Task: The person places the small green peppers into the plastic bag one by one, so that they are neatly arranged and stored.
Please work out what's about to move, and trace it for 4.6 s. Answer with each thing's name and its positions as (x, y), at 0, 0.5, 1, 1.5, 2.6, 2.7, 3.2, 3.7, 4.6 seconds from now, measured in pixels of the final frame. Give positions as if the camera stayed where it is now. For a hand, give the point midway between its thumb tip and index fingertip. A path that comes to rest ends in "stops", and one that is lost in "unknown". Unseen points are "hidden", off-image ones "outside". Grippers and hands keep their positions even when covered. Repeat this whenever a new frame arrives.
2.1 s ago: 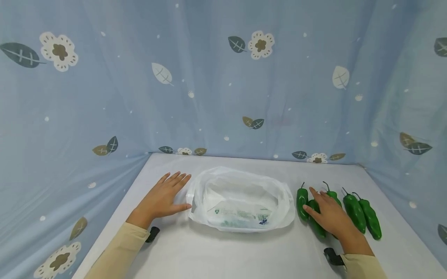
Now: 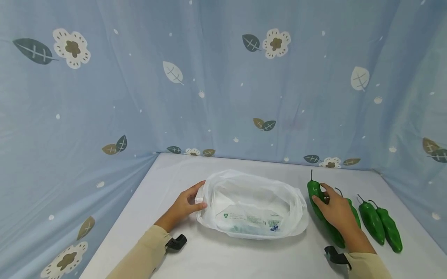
small green pepper: (316, 198) (313, 197) (309, 199) (297, 202) (255, 204) (252, 203) (242, 208) (233, 206) (220, 203)
right hand: (318, 191) (316, 188) (311, 190) (297, 192) (255, 195) (251, 195) (239, 201) (230, 197) (219, 195)

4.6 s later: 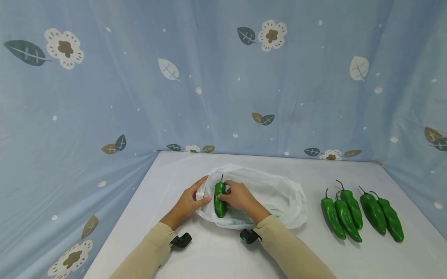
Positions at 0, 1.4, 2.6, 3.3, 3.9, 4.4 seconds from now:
right hand: (219, 191) (220, 191) (244, 197) (271, 198) (297, 202) (316, 204)

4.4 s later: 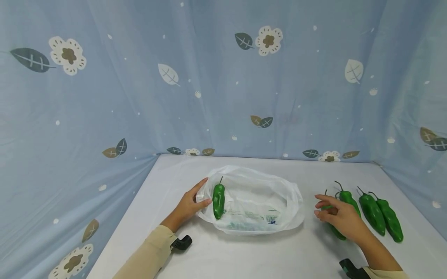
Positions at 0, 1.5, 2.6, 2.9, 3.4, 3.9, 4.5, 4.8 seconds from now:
small green pepper: (332, 221) (326, 218) (321, 213) (317, 206) (312, 202) (306, 200) (298, 197) (291, 196)
right hand: (315, 205) (327, 209) (322, 202) (318, 196) (313, 193) (306, 191) (299, 186) (292, 186)

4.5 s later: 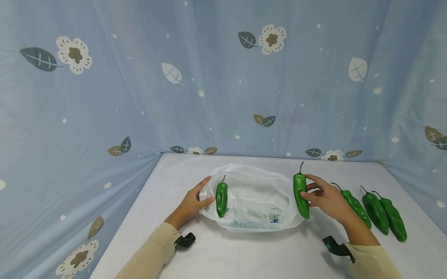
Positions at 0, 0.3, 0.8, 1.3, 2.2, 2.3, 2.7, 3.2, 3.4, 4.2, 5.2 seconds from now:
small green pepper: (301, 195) (294, 195) (279, 198) (267, 202) (252, 208) (250, 207) (246, 205) (240, 200) (238, 200) (233, 199) (230, 199)
right hand: (302, 185) (295, 185) (279, 189) (266, 194) (248, 199) (247, 198) (243, 196) (237, 192) (236, 192) (232, 191) (230, 192)

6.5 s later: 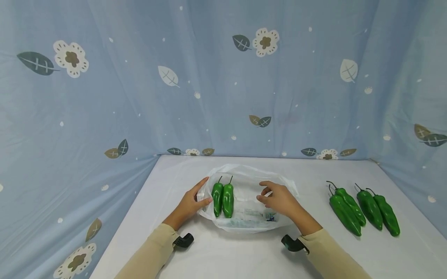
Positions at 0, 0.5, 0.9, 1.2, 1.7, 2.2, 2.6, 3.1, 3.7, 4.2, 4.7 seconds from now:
small green pepper: (345, 215) (345, 215) (345, 215) (345, 215) (345, 215) (345, 215) (345, 213) (336, 213) (327, 210) (321, 203) (310, 197)
right hand: (257, 192) (276, 189) (290, 190) (300, 192) (322, 198) (344, 199) (348, 201) (339, 205) (328, 201) (322, 195) (311, 188)

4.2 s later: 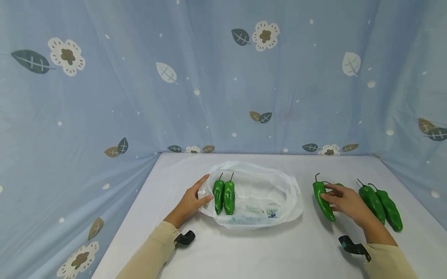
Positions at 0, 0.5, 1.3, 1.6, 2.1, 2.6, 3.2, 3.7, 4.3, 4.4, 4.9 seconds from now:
small green pepper: (323, 201) (312, 194) (297, 186) (291, 185) (284, 186) (272, 191) (261, 200) (254, 201) (247, 200) (247, 199) (244, 194)
right hand: (323, 192) (312, 185) (298, 176) (292, 175) (283, 175) (270, 181) (258, 190) (250, 192) (244, 191) (243, 190) (242, 185)

